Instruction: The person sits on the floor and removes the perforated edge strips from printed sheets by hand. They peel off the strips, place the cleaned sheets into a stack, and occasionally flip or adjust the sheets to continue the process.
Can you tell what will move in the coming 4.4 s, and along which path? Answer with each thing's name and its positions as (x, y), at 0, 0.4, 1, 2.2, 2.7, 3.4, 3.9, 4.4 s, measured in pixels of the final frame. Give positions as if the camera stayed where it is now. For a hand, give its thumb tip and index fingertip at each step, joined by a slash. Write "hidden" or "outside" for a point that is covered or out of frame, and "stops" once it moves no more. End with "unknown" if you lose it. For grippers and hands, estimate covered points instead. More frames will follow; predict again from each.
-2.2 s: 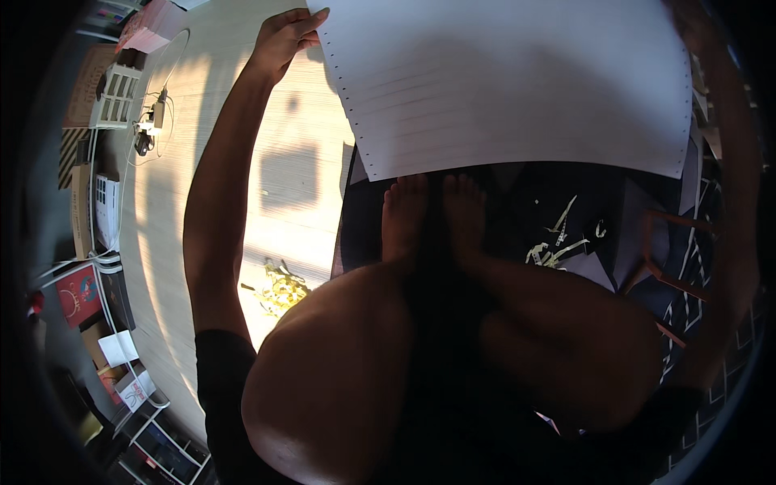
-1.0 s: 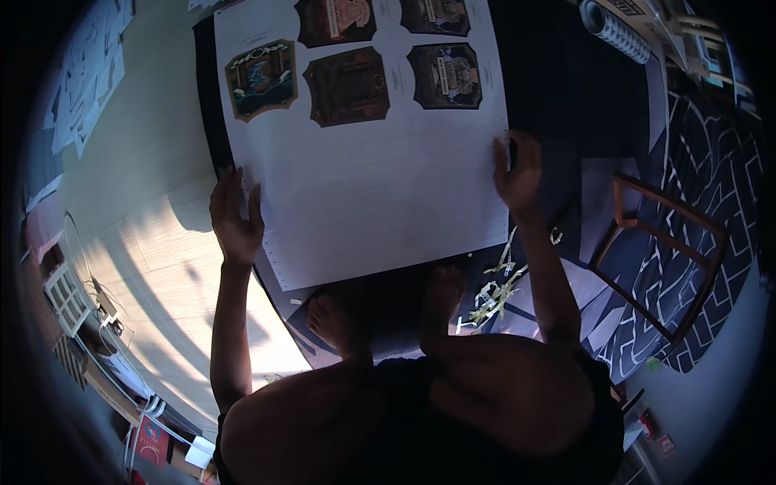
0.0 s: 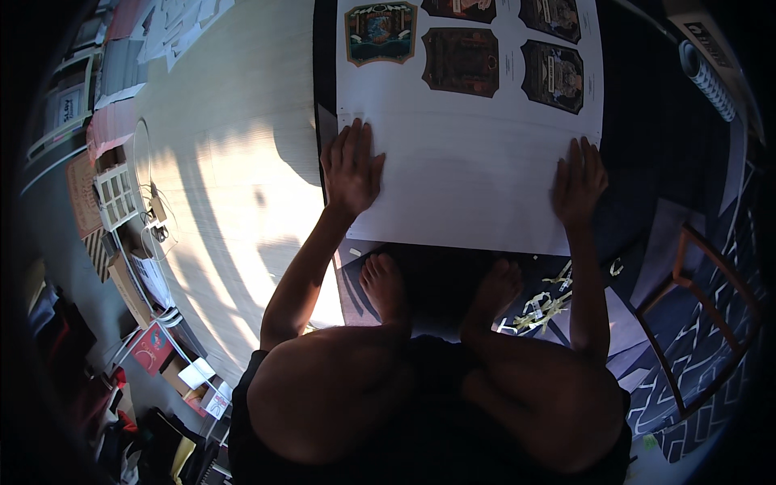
left hand: (381, 156)/(367, 128) (384, 163)/(370, 134) (382, 186)/(369, 159) (390, 201)/(376, 170) (392, 201)/(375, 170) (386, 208)/(369, 177) (390, 215)/(371, 186) (382, 222)/(370, 192)
right hand: (565, 163)/(578, 141) (557, 173)/(571, 152) (551, 188)/(564, 170) (544, 195)/(559, 173) (545, 198)/(561, 177) (542, 206)/(555, 186) (537, 212)/(552, 192) (529, 228)/(545, 207)

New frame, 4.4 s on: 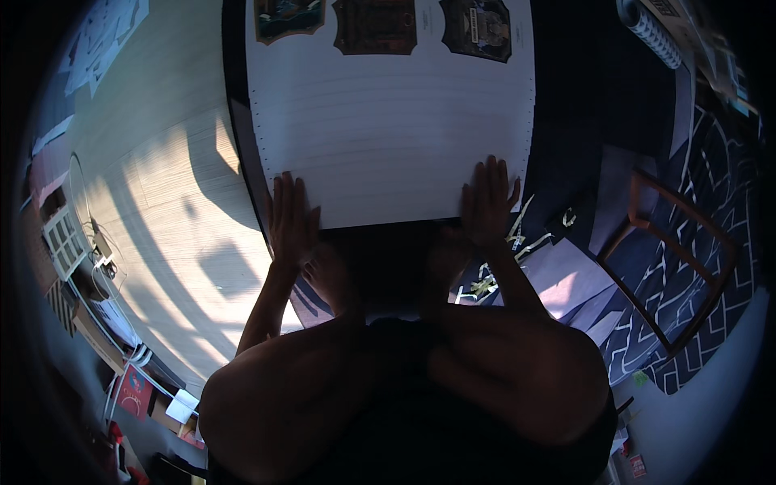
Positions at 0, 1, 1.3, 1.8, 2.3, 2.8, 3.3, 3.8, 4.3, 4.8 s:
large white printed sheet: (388, 73) (388, 81) (388, 82) (388, 82) (392, 90) (390, 96) (389, 93) (387, 91) (395, 94) (388, 94)
left hand: (315, 209)/(298, 180) (309, 239)/(297, 218) (305, 237)/(296, 218) (303, 238)/(294, 219) (299, 244)/(292, 226) (298, 246)/(289, 226) (295, 246)/(288, 225) (301, 231)/(289, 208) stops
right hand: (468, 190)/(481, 166) (480, 219)/(486, 197) (480, 218)/(487, 197) (483, 218)/(489, 198) (484, 226)/(491, 208) unknown

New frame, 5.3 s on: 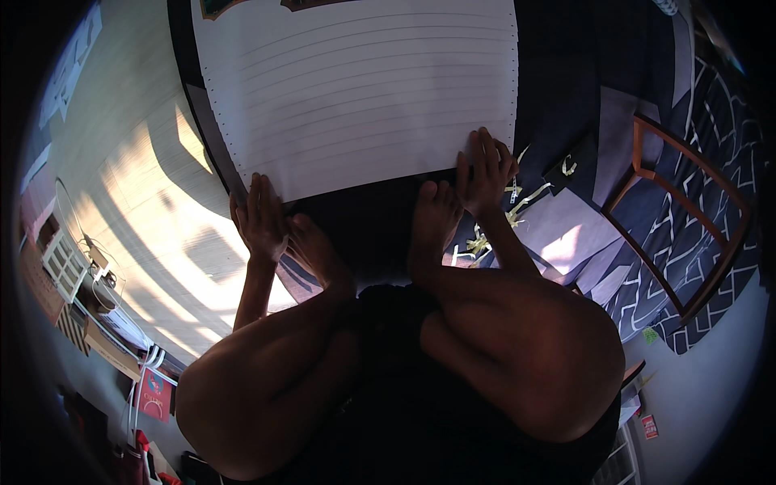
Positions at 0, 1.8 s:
left hand: (274, 200)/(267, 181) (228, 181)/(224, 169)

